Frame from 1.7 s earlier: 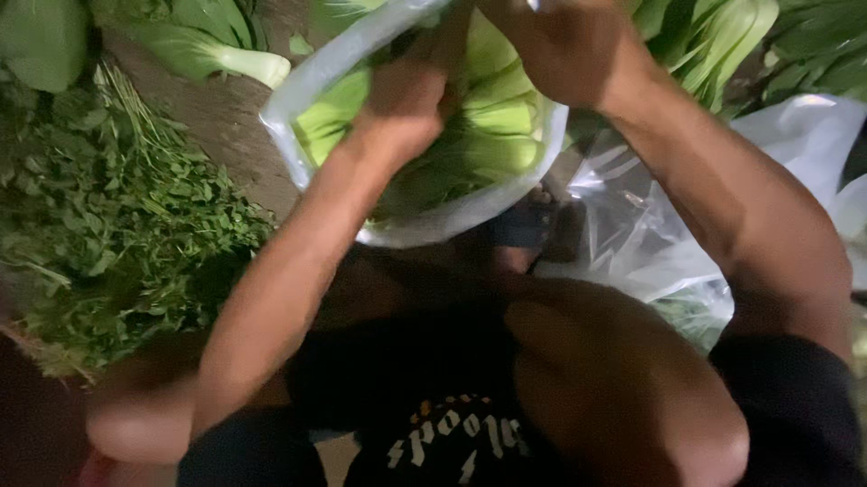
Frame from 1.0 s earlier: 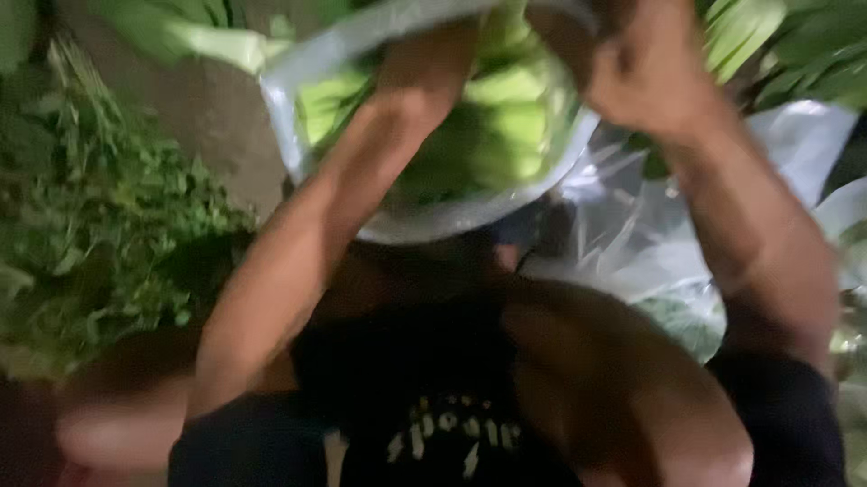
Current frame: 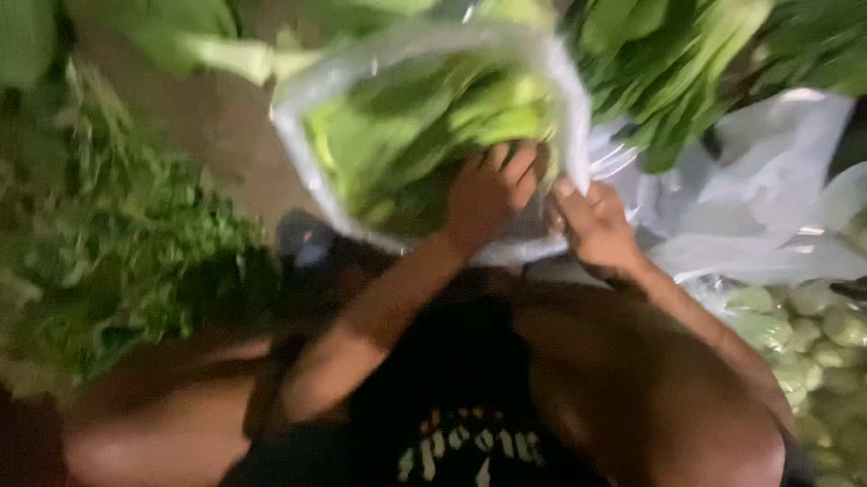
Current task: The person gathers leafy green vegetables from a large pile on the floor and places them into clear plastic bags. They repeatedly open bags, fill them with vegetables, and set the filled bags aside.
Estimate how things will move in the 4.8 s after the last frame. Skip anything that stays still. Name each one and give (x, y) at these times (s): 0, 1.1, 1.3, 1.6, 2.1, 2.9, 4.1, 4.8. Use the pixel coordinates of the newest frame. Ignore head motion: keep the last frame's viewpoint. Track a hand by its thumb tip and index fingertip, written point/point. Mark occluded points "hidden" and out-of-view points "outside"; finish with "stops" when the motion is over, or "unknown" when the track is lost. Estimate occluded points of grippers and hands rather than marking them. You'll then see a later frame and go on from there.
clear plastic bag of bok choy: (431, 135) (428, 134) (436, 136) (433, 137) (421, 138) (421, 127) (391, 128) (378, 126)
plump bok choy head: hidden hidden hidden hidden hidden hidden outside (290, 153)
left hand: (525, 178)/(538, 145) (556, 184)/(554, 118) (545, 192)/(543, 151) (518, 184)/(514, 177) (507, 178)/(510, 161) (269, 188)/(254, 189) (234, 122)/(184, 96) (394, 189)/(348, 105)
right hand: (559, 188)/(552, 218) (565, 151)/(571, 134) (581, 151)/(597, 121) (576, 186)/(577, 180) (526, 213)/(521, 199) (585, 62)/(597, 51) outside outside

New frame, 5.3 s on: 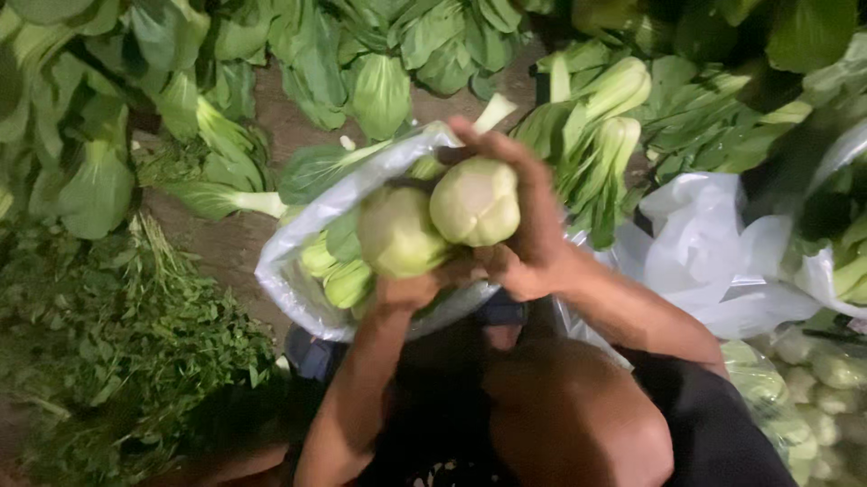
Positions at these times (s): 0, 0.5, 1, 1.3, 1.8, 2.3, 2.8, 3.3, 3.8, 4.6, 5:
clear plastic bag of bok choy: (379, 237) (379, 237) (379, 237) (379, 237) (379, 237) (379, 237) (379, 237) (379, 237) (416, 175) (375, 190) (357, 200)
plump bok choy head: (401, 234) (355, 240) (380, 248) (414, 320) (328, 306) (299, 308) (356, 286) (415, 265) (331, 274) (309, 308) (309, 308)
bok choy head: (474, 203) (410, 196) (437, 208) (442, 270) (371, 262) (351, 259) (403, 248) (437, 201) (327, 233) (293, 280) (293, 280)
leafy bok choy head: hidden hidden (506, 183) (476, 225) (434, 244) (418, 217) (472, 217) (476, 144) (352, 190) (330, 221) (302, 251)
long-stalked bok choy head: (606, 97) (606, 97) (606, 97) (606, 97) (592, 91) (750, 80) (522, 178) (493, 110) (360, 158) (325, 185) hidden
left hand: (472, 251)/(442, 201) (426, 243)/(400, 211) (449, 250)/(425, 219) (477, 306)/(467, 260) (410, 307)/(403, 251) (401, 291)/(383, 244) (459, 272)/(449, 225) (482, 276)/(460, 210) (314, 260)/(326, 253) (253, 186)/(251, 165) (282, 230)/(229, 216)
right hand: (490, 239)/(512, 127) (617, 19)/outside (514, 206)/(527, 108) (491, 259)/(500, 175) (592, 82)/(646, 58) (715, 121)/(826, 47) (509, 231)/(558, 121) (498, 244)/(522, 134) (414, 246)/(357, 141) (336, 194)/(299, 169) (287, 227)/(267, 210)

